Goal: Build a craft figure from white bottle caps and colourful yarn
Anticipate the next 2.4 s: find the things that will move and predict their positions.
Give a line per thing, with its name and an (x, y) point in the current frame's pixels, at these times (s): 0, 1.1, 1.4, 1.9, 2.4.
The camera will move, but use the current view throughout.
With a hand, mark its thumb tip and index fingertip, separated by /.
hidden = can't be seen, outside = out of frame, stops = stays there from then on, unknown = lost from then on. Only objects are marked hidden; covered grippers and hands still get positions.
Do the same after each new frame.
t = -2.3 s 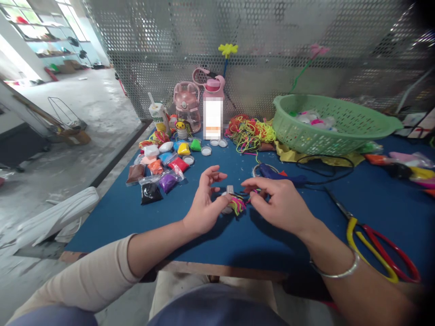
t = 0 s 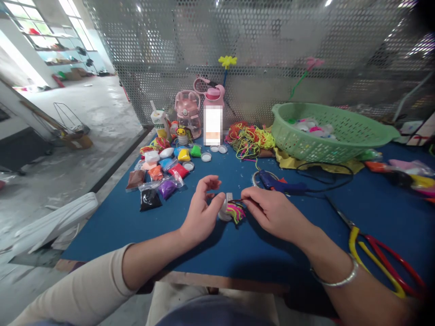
left hand: (222, 194)/(218, 180) (229, 196)/(224, 181) (221, 193)/(222, 180) (221, 215)/(233, 204) (222, 214)/(228, 207)
right hand: (245, 201)/(241, 205) (244, 205)/(243, 210) (244, 206)/(242, 210) (244, 206)/(240, 206) (254, 197)/(254, 203)

